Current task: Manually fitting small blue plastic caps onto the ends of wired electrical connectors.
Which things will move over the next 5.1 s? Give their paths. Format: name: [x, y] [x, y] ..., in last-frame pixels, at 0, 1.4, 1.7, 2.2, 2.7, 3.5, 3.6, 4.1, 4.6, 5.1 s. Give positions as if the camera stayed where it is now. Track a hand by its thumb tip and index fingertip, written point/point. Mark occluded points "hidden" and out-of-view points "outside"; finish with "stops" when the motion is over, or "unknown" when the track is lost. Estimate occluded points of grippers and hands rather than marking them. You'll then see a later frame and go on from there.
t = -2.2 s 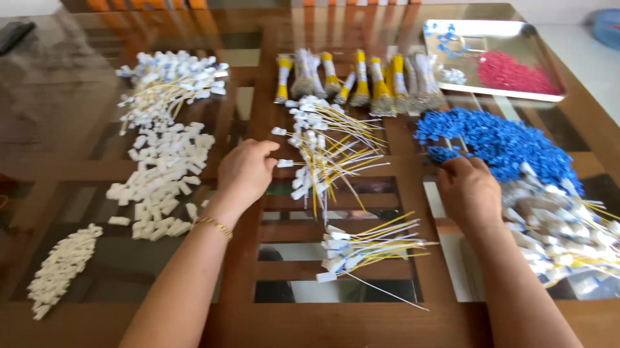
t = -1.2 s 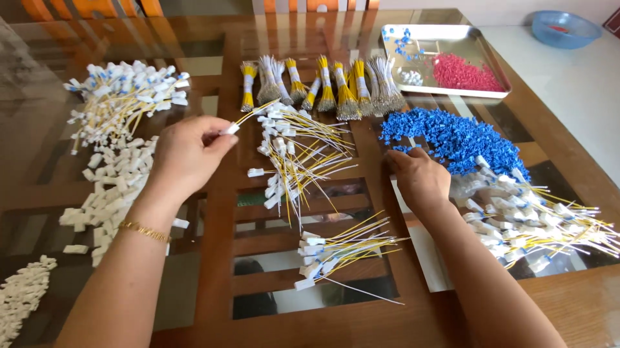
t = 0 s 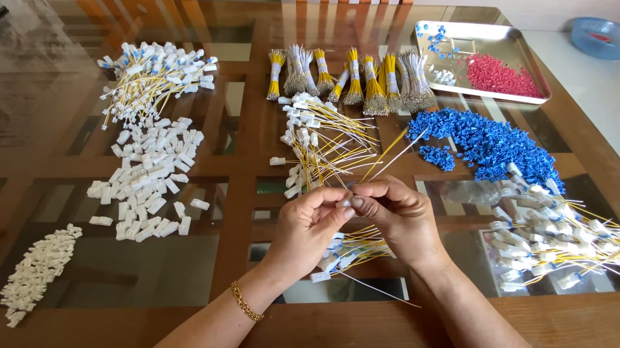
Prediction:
white connector with yellow and white wires: hidden hidden hidden hidden [291, 146] [350, 176] [352, 176] [351, 174] [346, 177] [356, 175]
left hand: [351, 210]/[352, 197] [346, 217]/[356, 207] [329, 221]/[337, 204] [311, 141]/[319, 134] [298, 135]/[300, 131] [358, 184]/[360, 170] [359, 186]/[359, 169] [360, 182]/[360, 166] [360, 185]/[357, 176] [361, 187]/[364, 165]
right hand: [351, 201]/[354, 189] [430, 162]/[426, 153] [432, 164]/[438, 160] [425, 162]/[431, 164] [429, 154]/[432, 149] [360, 168]/[361, 164] [361, 170]/[363, 166] [365, 173]/[360, 169] [360, 181]/[359, 178] [366, 173]/[363, 169]

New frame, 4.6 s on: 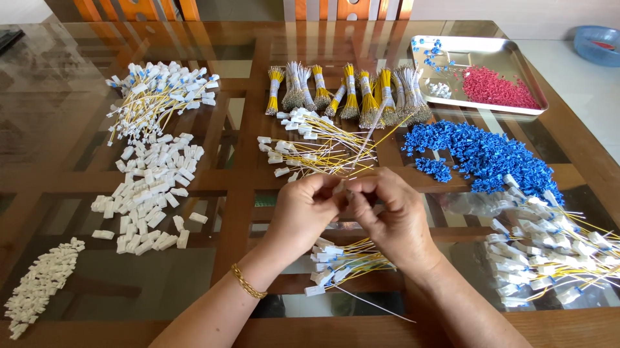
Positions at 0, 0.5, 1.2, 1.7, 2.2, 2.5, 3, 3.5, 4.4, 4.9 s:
white connector with yellow and white wires: [340, 189] [350, 186] [348, 188] [334, 233] [334, 240] [334, 240] [334, 240] hidden hidden hidden
white connector with yellow and white wires: hidden hidden hidden hidden hidden [267, 146] [270, 141] [345, 194] [342, 191] [344, 241]
small blue plastic cap: hidden hidden hidden hidden hidden [414, 166] [405, 157] [357, 185] [355, 220] [353, 239]
left hand: [351, 195]/[348, 187] [351, 197]/[354, 176] [348, 197]/[349, 180] [337, 235]/[351, 230] [264, 155]/[269, 146] [261, 145]/[268, 137] [269, 144]/[272, 136] [339, 192]/[348, 183] [341, 199]/[343, 181] [337, 246]/[352, 239]
right hand: [349, 192]/[348, 189] [355, 184]/[353, 180] [354, 192]/[350, 175] [434, 162]/[431, 157] [421, 172]/[427, 174] [423, 170]/[428, 173] [403, 164]/[411, 157] [351, 192]/[360, 181] [345, 200]/[344, 182] [439, 177]/[439, 173]

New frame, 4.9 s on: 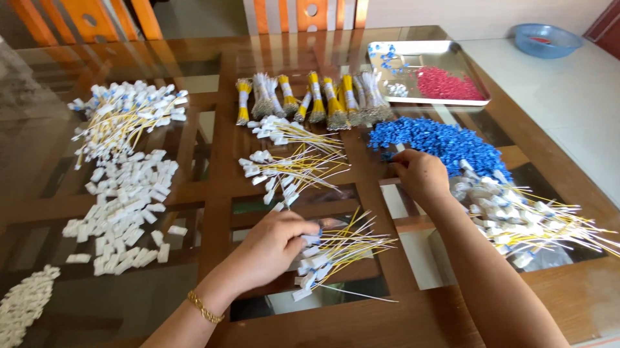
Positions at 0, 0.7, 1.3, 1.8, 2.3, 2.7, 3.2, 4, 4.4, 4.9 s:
white connector with yellow and white wires: hidden [256, 158] [257, 149] [293, 198] [299, 207] [303, 211] [304, 211] [302, 212] [316, 237] hidden
small blue plastic cap: hidden hidden [334, 193] [322, 204] [306, 205] [305, 210] [306, 210] [308, 211] hidden hidden
left hand: [304, 243]/[318, 235] [253, 163]/[258, 148] [260, 158]/[258, 146] [295, 206]/[293, 194] [305, 211]/[306, 196] [311, 221]/[310, 208] [307, 221]/[307, 204] [303, 219]/[310, 204] [310, 237]/[316, 225] [234, 169]/[238, 153]
right hand: [398, 167]/[398, 163] [359, 186]/[357, 178] [339, 190]/[332, 184] [327, 202]/[321, 200] [308, 213]/[311, 203] [309, 205]/[308, 201] [303, 212]/[302, 204] [342, 195]/[329, 181] [391, 164]/[388, 160] [367, 169]/[375, 167]

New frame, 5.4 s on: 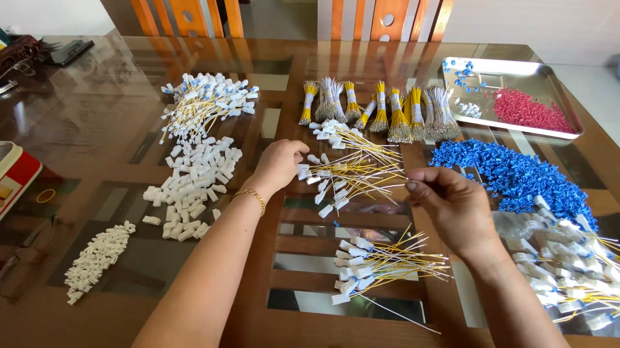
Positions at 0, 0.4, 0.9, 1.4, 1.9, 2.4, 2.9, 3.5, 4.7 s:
white connector with yellow and white wires: hidden [301, 164] [329, 160] [369, 204] [368, 205] [367, 207] hidden hidden hidden
white connector with yellow and white wires: hidden hidden hidden [308, 168] [308, 168] [308, 168] [308, 170] [310, 157] [370, 205]
small blue plastic cap: [406, 181] [386, 191] [381, 195] [379, 199] [376, 202] [374, 206] hidden hidden hidden
left hand: [298, 159]/[307, 153] [301, 173]/[306, 161] [327, 165]/[329, 155] [374, 214]/[378, 199] [365, 213]/[370, 201] [366, 213]/[374, 199] [311, 178]/[312, 164] [306, 164]/[306, 159] [365, 212]/[372, 201]
right hand: [409, 185]/[410, 178] [385, 199]/[387, 190] [380, 201]/[382, 191] [370, 202]/[370, 196] [369, 210]/[367, 197] [414, 194]/[408, 177] [443, 169]/[443, 167] [404, 182]/[413, 177] [373, 202]/[368, 199]

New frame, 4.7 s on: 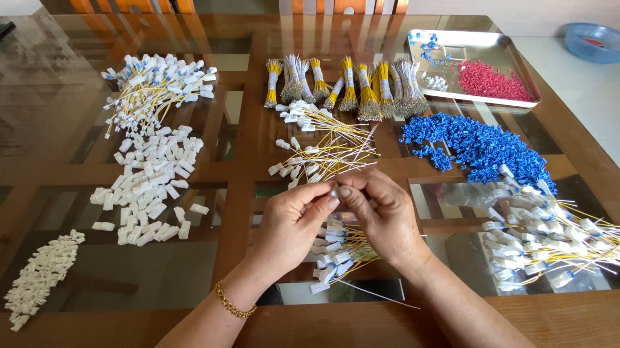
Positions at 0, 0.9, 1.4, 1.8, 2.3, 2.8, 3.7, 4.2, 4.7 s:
white connector with yellow and white wires: [334, 191] [337, 227] hidden hidden hidden hidden hidden hidden hidden
white connector with yellow and white wires: hidden hidden [276, 169] [316, 172] [328, 187] [325, 186] [308, 180] [323, 195] [337, 210]
small blue plastic cap: hidden hidden hidden [341, 173] [333, 185] [329, 185] [312, 179] hidden hidden
left hand: [331, 199]/[338, 186] [345, 225]/[349, 213] [271, 174]/[273, 168] [320, 186]/[317, 167] [331, 197]/[330, 180] [324, 195]/[324, 178] [312, 188]/[312, 175] [307, 193]/[323, 188] [282, 169]/[290, 164]
right hand: [339, 187]/[334, 185] [416, 150]/[419, 151] [405, 148]/[407, 146] [340, 184]/[343, 174] [334, 191]/[335, 187] [329, 192]/[329, 183] [316, 223]/[327, 219] [362, 211]/[369, 202] [373, 201]/[373, 194]

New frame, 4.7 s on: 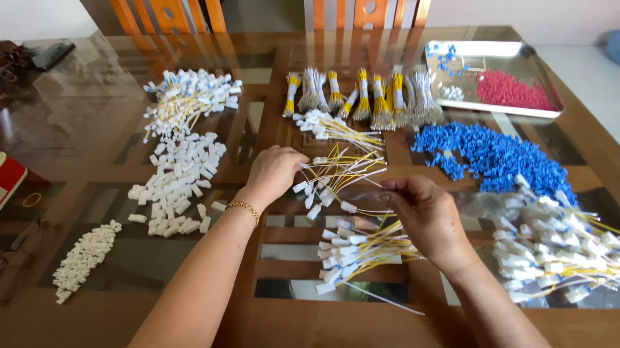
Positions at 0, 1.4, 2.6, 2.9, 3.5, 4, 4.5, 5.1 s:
white connector with yellow and white wires: [301, 165] [343, 199] [335, 211] hidden hidden hidden hidden hidden
white connector with yellow and white wires: hidden hidden hidden [303, 153] [302, 149] [330, 166] [347, 191] [347, 191]
left hand: [298, 168]/[307, 164] [348, 212]/[352, 197] [331, 214]/[341, 207] [296, 163]/[305, 157] [303, 149]/[303, 144] [330, 176]/[334, 163] [347, 196]/[352, 189] [348, 197]/[355, 187]
right hand: [383, 199]/[383, 193] [348, 199]/[347, 194] [366, 226]/[371, 226] [421, 192]/[422, 189] [442, 162]/[441, 157] [404, 162]/[396, 153] [350, 191]/[349, 183] [350, 196]/[348, 184]

